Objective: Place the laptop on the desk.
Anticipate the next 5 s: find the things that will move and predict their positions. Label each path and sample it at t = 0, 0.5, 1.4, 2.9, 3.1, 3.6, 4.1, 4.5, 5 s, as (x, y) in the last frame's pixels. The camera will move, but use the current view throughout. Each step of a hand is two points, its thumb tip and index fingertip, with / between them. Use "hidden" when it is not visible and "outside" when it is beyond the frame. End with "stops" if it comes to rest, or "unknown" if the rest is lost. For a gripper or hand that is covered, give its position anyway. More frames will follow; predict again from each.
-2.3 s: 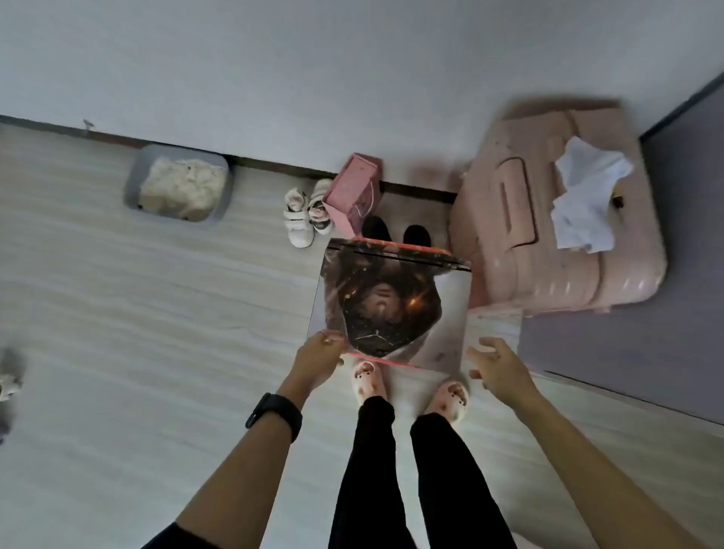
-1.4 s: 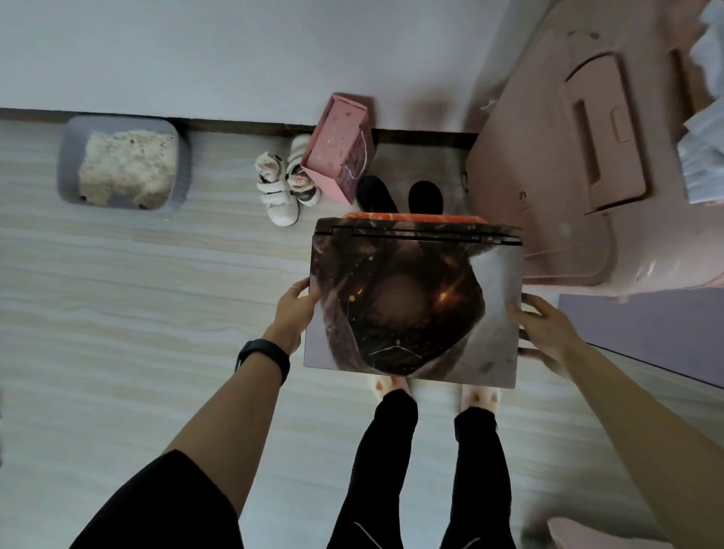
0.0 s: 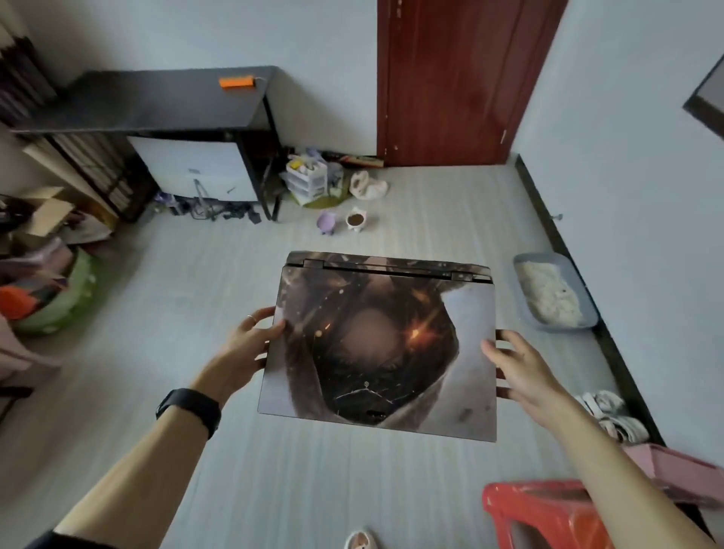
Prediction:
laptop with printed portrait lid: (382, 344) (261, 209) (117, 100) (99, 92) (110, 93) (127, 82) (134, 89) stops
left hand: (286, 323)/(285, 312) (168, 209)/(162, 205) (49, 117)/(47, 114) (63, 102)/(65, 104) (75, 100)/(78, 103) (98, 88)/(100, 89) (108, 94)/(111, 96) stops
right hand: (482, 339)/(482, 335) (345, 184)/(344, 185) (177, 81)/(175, 79) (139, 85)/(149, 90) (149, 89)/(161, 96) (165, 86)/(175, 93) (169, 94)/(179, 100) (169, 96)/(178, 102) (165, 96)/(172, 97)

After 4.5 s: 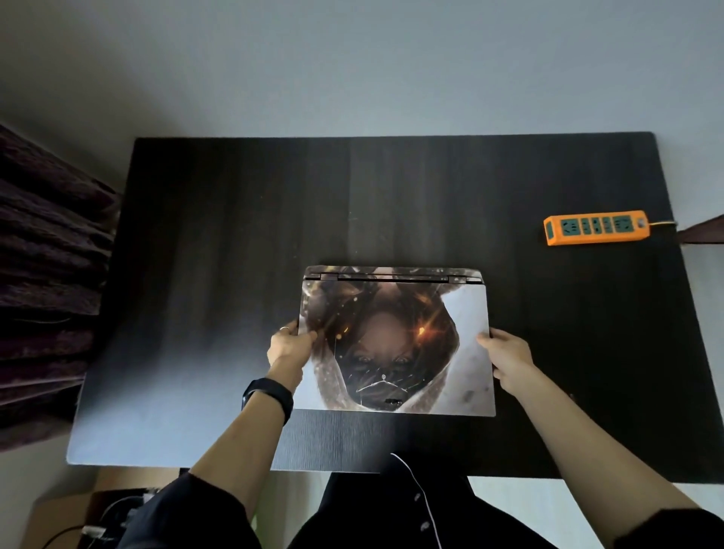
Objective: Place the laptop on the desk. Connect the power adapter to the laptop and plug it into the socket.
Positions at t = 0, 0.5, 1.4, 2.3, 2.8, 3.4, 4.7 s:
laptop with printed portrait lid: (394, 338) (391, 353) (383, 351) (390, 276) (385, 254) (379, 267) (316, 397)
left hand: (311, 331)/(297, 321) (315, 349)/(302, 334) (315, 409)/(314, 352) (324, 344)/(317, 292) (325, 325)/(318, 272) (309, 357)/(313, 312) outside
right hand: (478, 335)/(486, 331) (483, 356)/(489, 343) (450, 414)/(490, 362) (452, 350)/(486, 298) (449, 332)/(484, 280) (457, 363)/(482, 318) outside

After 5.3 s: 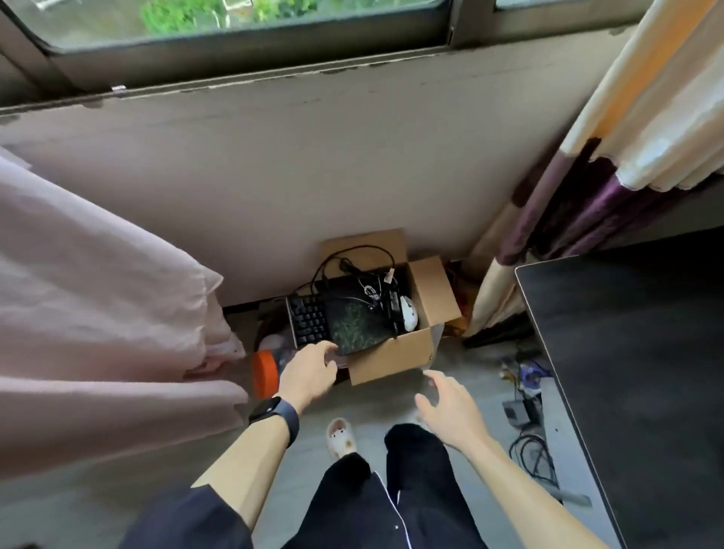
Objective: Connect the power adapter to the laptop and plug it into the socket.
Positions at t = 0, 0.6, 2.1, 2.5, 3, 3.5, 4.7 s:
black power adapter with cables: (393, 303) (393, 303) (426, 258) (509, 284) (692, 332) outside outside
left hand: (332, 360)/(337, 346) (336, 309)/(329, 283) outside (513, 280)/(540, 222) outside outside outside
right hand: (420, 393)/(425, 370) (374, 319)/(376, 313) (432, 187)/(439, 215) (633, 162)/(598, 217) outside outside unknown

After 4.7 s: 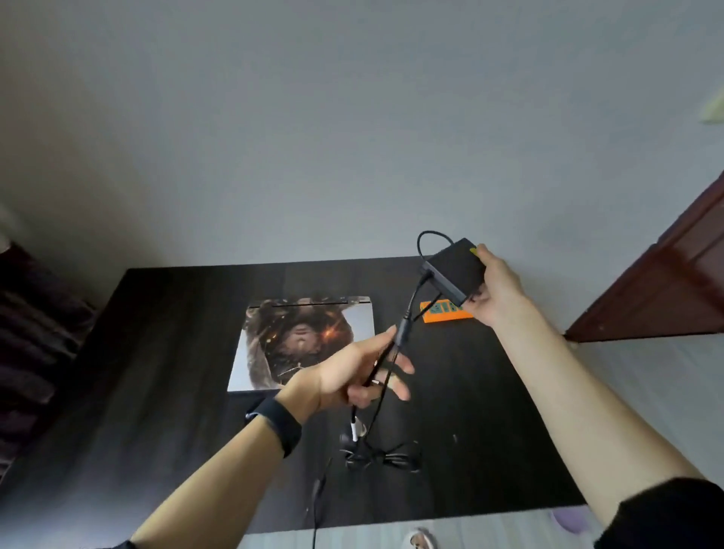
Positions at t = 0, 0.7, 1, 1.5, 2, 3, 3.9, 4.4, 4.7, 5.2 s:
black power adapter with cables: (456, 271) (428, 269) (396, 271) (352, 258) (355, 255) (359, 265) (361, 270) (362, 268) (364, 273) (358, 257)
left hand: (398, 332)/(406, 373) (294, 225)/(277, 233) (287, 195)/(274, 197) (298, 171)/(287, 172) (312, 201)/(302, 201) (347, 311)/(347, 304) (315, 311)/(323, 302) (323, 308)/(322, 284) (306, 298)/(301, 291) (303, 296)/(301, 295)
right hand: (469, 244)/(465, 257) (444, 252)/(441, 270) (410, 248)/(426, 284) (368, 245)/(373, 271) (363, 270)/(371, 270) (354, 311)/(350, 312) (429, 321)/(437, 313) (361, 307)/(361, 310) (381, 299)/(389, 296) (368, 273)/(374, 265)

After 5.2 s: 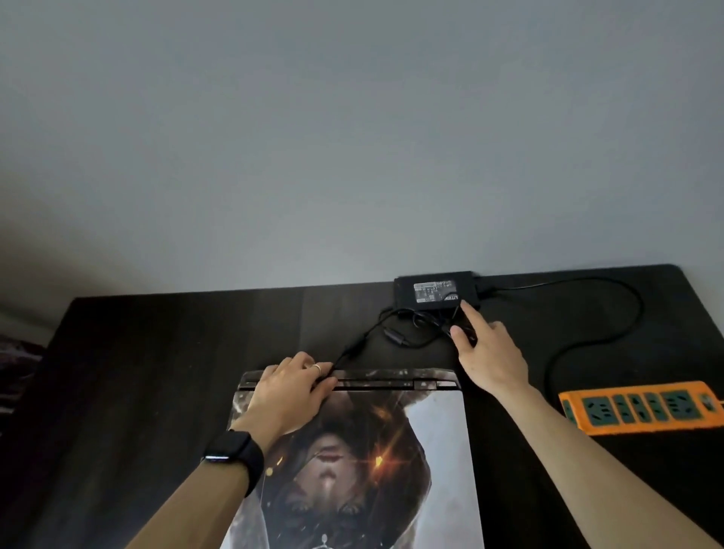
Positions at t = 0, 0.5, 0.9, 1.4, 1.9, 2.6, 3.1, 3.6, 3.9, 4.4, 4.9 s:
laptop with printed portrait lid: (353, 466) (353, 466) (353, 466) (353, 466) (353, 466) (353, 466) (342, 478) (326, 498) (324, 503) (328, 501) (331, 502)
left hand: (333, 375)/(332, 361) (333, 326)/(340, 324) (385, 366)/(395, 356) (374, 390)/(365, 389) (342, 349)/(350, 351) (361, 401)/(348, 361) (364, 413)/(344, 374) (353, 434)/(329, 392) (351, 435)/(329, 392) (359, 434)/(338, 391) (365, 434)/(347, 390)
right hand: (456, 326)/(464, 304) (465, 336)/(495, 309) (418, 358)/(416, 323) (460, 360)/(442, 327) (426, 345)/(426, 300) (415, 372)/(391, 346) (402, 346)/(403, 345) (370, 363)/(372, 377) (382, 359)/(385, 373) (387, 365)/(391, 378) (394, 370)/(407, 375)

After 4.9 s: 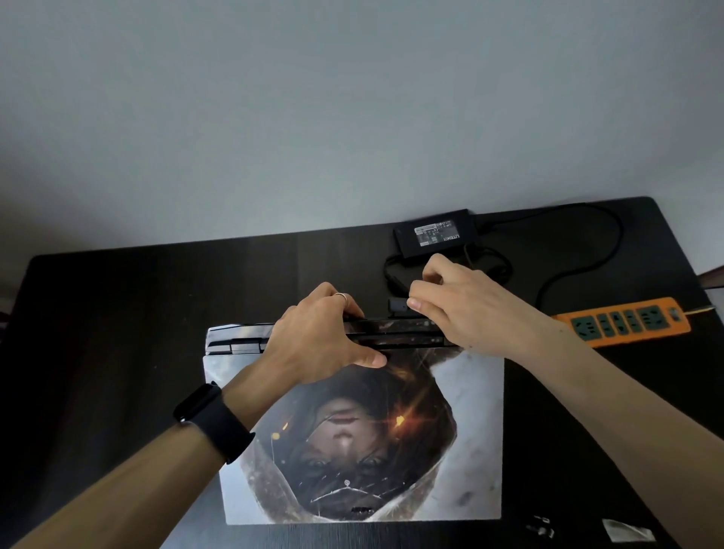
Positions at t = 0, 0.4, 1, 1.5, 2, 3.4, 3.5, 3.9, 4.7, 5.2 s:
laptop with printed portrait lid: (356, 421) (354, 423) (356, 425) (355, 432) (354, 421) (329, 428) stops
black power adapter with cables: (436, 235) (435, 236) (436, 236) (436, 237) (435, 235) (435, 235) (435, 235) (448, 236) (468, 239) (426, 234)
left hand: (387, 358)/(362, 321) (383, 358)/(358, 323) (388, 360)/(363, 321) (377, 359)/(355, 325) (374, 349)/(350, 323) (570, 524)/(535, 463) outside/(544, 497) (662, 531)/(616, 483) outside (635, 349)/(623, 331)
right hand: (412, 296)/(422, 303) (408, 296)/(416, 303) (388, 349)/(383, 293) (381, 343)/(385, 301) (439, 368)/(471, 350) (572, 498)/(560, 466) outside/(587, 503) (672, 539)/(656, 513) outside/(696, 475) (678, 388)/(692, 339)

